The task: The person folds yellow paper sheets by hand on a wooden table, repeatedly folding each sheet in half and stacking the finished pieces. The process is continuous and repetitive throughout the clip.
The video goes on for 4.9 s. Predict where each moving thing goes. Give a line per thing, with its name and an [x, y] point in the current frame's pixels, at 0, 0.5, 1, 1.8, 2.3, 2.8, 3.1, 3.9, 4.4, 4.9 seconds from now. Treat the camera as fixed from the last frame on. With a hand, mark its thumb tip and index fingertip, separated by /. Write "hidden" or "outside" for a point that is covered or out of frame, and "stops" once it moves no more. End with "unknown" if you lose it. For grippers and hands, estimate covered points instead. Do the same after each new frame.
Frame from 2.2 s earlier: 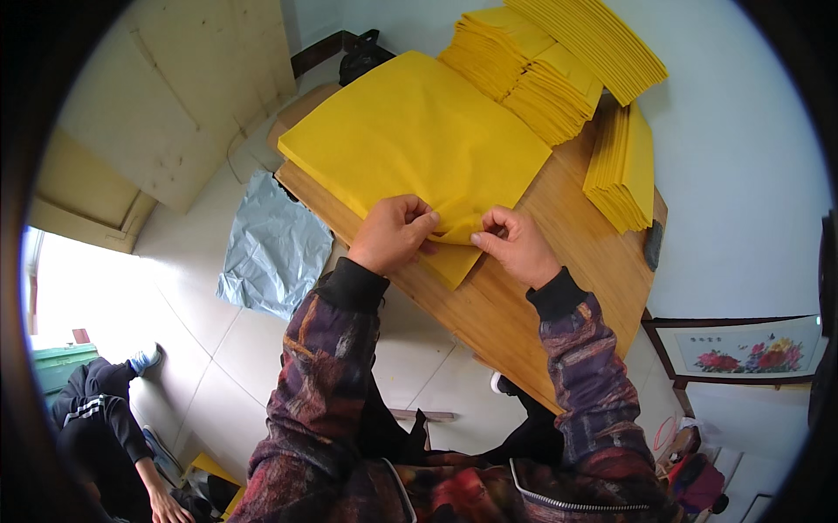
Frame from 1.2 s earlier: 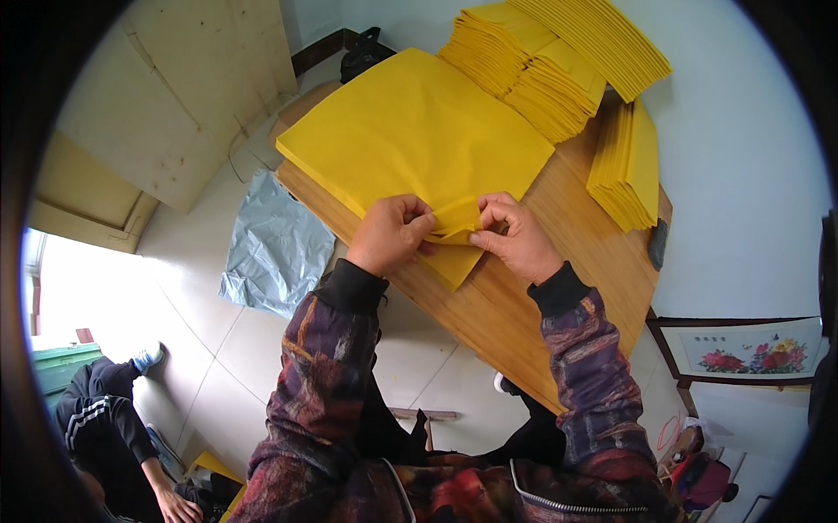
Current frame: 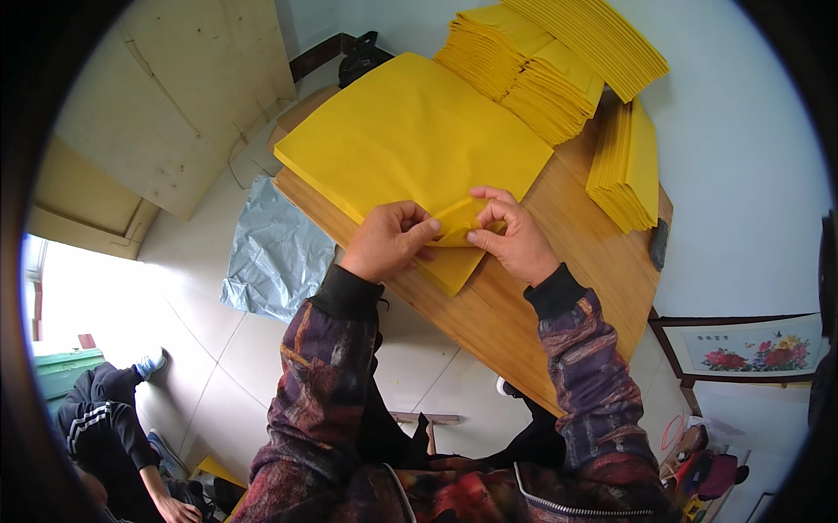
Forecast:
bunch of yellow paper sheets: [415, 146] [415, 146] [416, 146] [415, 148] [415, 147] [415, 146] [415, 146] [413, 141] [439, 144] [540, 286]
left hand: [437, 224]/[432, 230] [433, 224]/[431, 228] [435, 235]/[437, 230] [431, 224]/[432, 228] [433, 225]/[435, 230] [436, 236]/[435, 232] [432, 230]/[433, 231] [446, 254]/[445, 249] [419, 244]/[411, 213] [408, 227]/[409, 191]
right hand: [469, 236]/[481, 233] [481, 232]/[485, 215] [468, 233]/[478, 230] [482, 259]/[480, 252] [475, 244]/[484, 247] [475, 233]/[484, 239] [491, 239]/[493, 229] [470, 217]/[471, 209] [538, 235]/[548, 225] [573, 372]/[578, 366]

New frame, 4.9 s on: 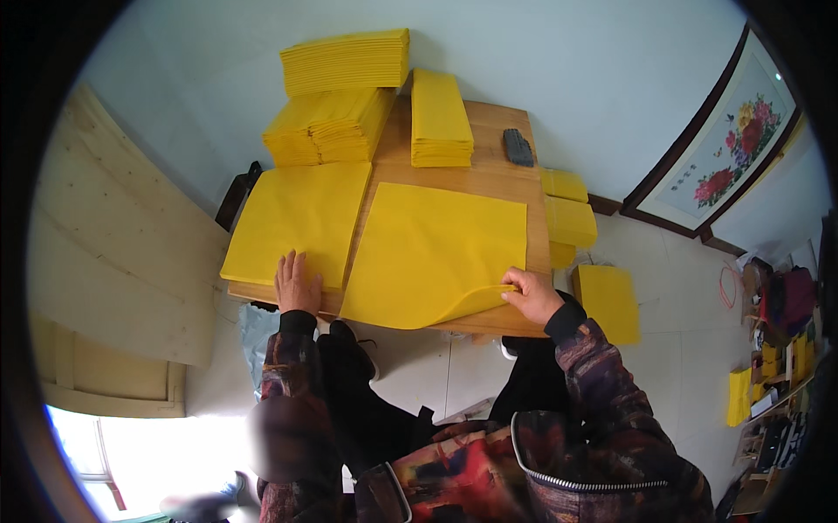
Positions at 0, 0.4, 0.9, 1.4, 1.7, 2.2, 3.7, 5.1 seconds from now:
bunch of yellow paper sheets: [435, 252] [444, 251] [447, 260] [439, 235] stops
single yellow paper sheet: [299, 222] [299, 222] [299, 222] [299, 222] [299, 222] [300, 230] [442, 239] [446, 250]
left hand: [315, 274]/[301, 254] [423, 343]/[421, 298] [423, 338]/[425, 296] [386, 343]/[384, 330] [378, 337]/[374, 329] [379, 334]/[375, 328] [379, 326]/[367, 316] [345, 277]/[339, 280]
right hand: [504, 295]/[506, 288] [523, 305]/[521, 299] [538, 307]/[529, 299] [378, 292]/[380, 287] [346, 279]/[347, 271] [346, 269]/[350, 269] [510, 305]/[516, 304] [529, 305]/[525, 301]

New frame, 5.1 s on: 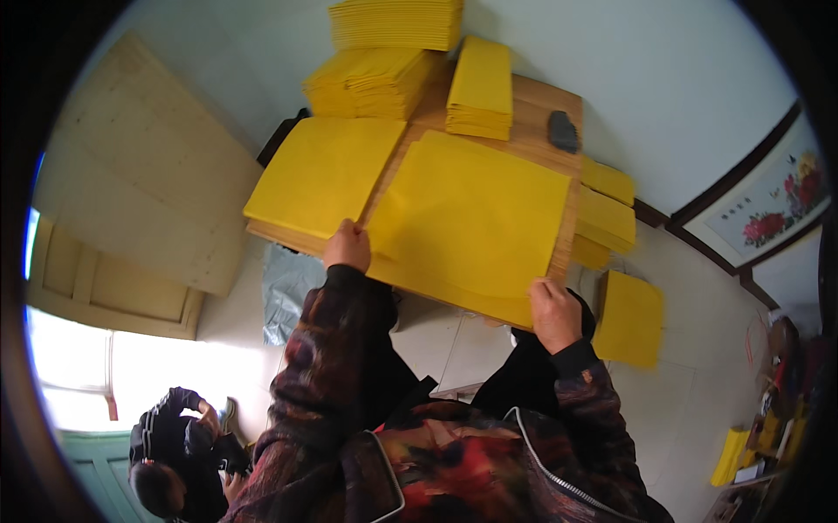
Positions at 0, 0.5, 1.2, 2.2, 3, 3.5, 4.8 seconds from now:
bunch of yellow paper sheets: [399, 183] hidden hidden [468, 224] [464, 226] [461, 221] [460, 234]
left hand: [361, 230]/[356, 233] [352, 256]/[347, 261] [352, 255]/[346, 259] [413, 298]/[423, 264] [392, 285]/[399, 276] [436, 302]/[450, 284] [441, 308]/[439, 288]
right hand: [538, 298]/[534, 292] [532, 310]/[530, 304] [530, 315]/[529, 311] [508, 322]/[507, 299] [491, 305]/[489, 300] [493, 297]/[492, 294] [462, 304]/[466, 288]

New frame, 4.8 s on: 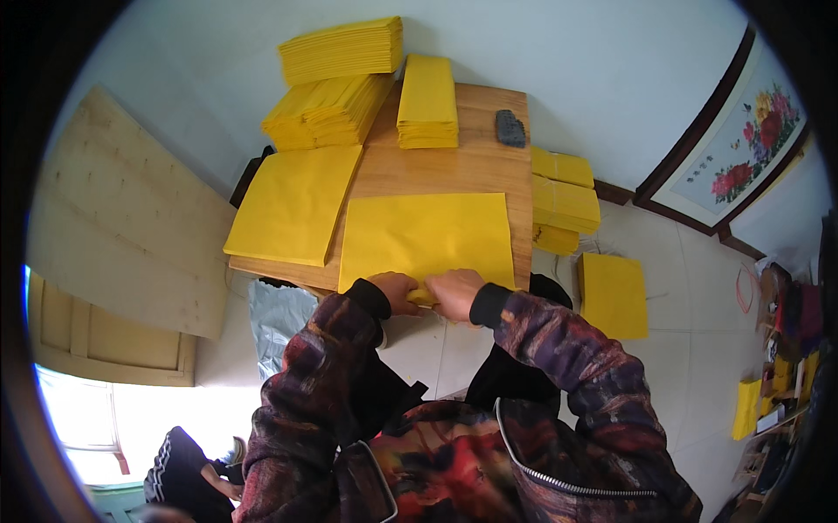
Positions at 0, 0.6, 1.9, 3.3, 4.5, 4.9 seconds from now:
bunch of yellow paper sheets: [427, 243] [420, 264] [410, 365] [403, 351] [376, 329] [356, 339]
left hand: [419, 314]/[414, 297] [414, 312]/[413, 287] [389, 364]/[385, 338] [391, 372]/[392, 349] [382, 353]/[397, 324] [369, 364]/[384, 334]
right hand: [438, 308]/[440, 292] [442, 322]/[437, 299] [437, 376]/[427, 356] [441, 361]/[441, 330] [425, 385]/[419, 372] [412, 400]/[407, 386]

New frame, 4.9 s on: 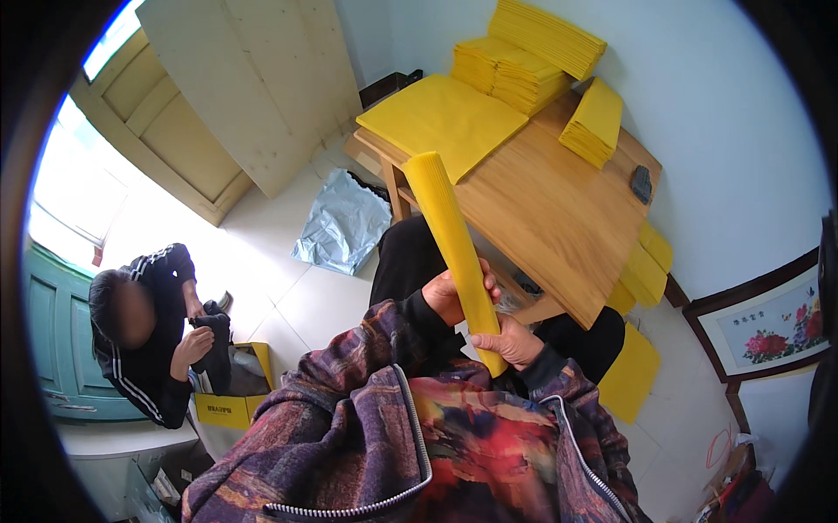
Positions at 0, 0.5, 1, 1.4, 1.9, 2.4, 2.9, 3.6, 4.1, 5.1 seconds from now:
bunch of yellow paper sheets: [458, 255] [458, 252] [467, 264] [483, 266] [550, 228] [543, 225] [542, 231] [559, 211] stops
left hand: [462, 280]/[488, 265] [473, 274]/[480, 262] [477, 273]/[481, 258] [489, 281]/[499, 267] [538, 256]/[538, 258] [493, 340]/[506, 332] [496, 339]/[509, 330] [475, 253]/[487, 224] [469, 263]/[488, 231] [468, 263]/[488, 232]
right hand: [470, 338]/[466, 326] [474, 333]/[490, 308] [489, 309]/[484, 307] [506, 309]/[507, 312] [586, 238]/[584, 239] [596, 191]/[592, 192] [596, 184]/[597, 181] [572, 264]/[575, 251] [535, 255]/[540, 244] [538, 254]/[536, 249]

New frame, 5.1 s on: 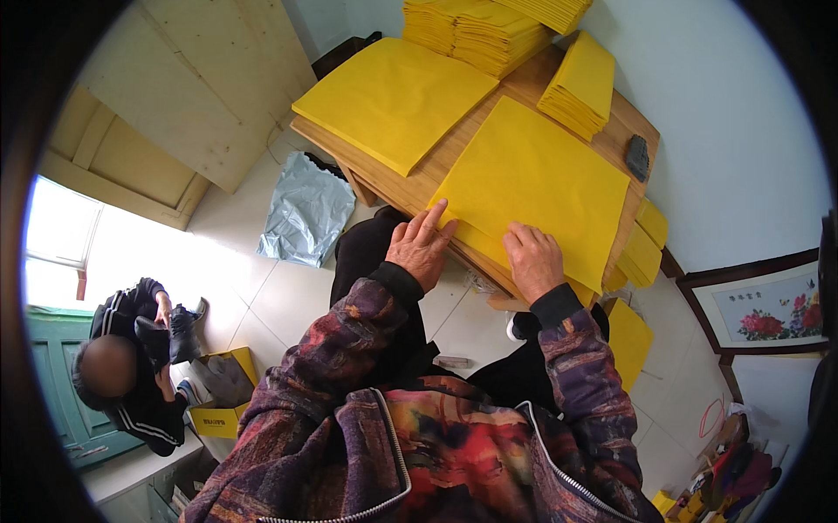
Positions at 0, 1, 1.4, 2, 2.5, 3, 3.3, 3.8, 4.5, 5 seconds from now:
left hand: [434, 259]/[454, 224] [451, 208]/[452, 175] [440, 186]/[437, 160] [455, 282]/[466, 261] [408, 331]/[410, 316] [410, 307]/[422, 280] [442, 266]/[461, 236] [475, 293]/[499, 261] [474, 292]/[500, 261] [466, 275]/[488, 225]
right hand: [513, 248]/[511, 242] [593, 262]/[606, 249] [593, 246]/[604, 237] [561, 262]/[568, 242] [461, 353]/[460, 345] [570, 273]/[575, 264] [577, 278]/[578, 269] [545, 254]/[540, 243] [538, 252]/[536, 237] [550, 269]/[551, 257]

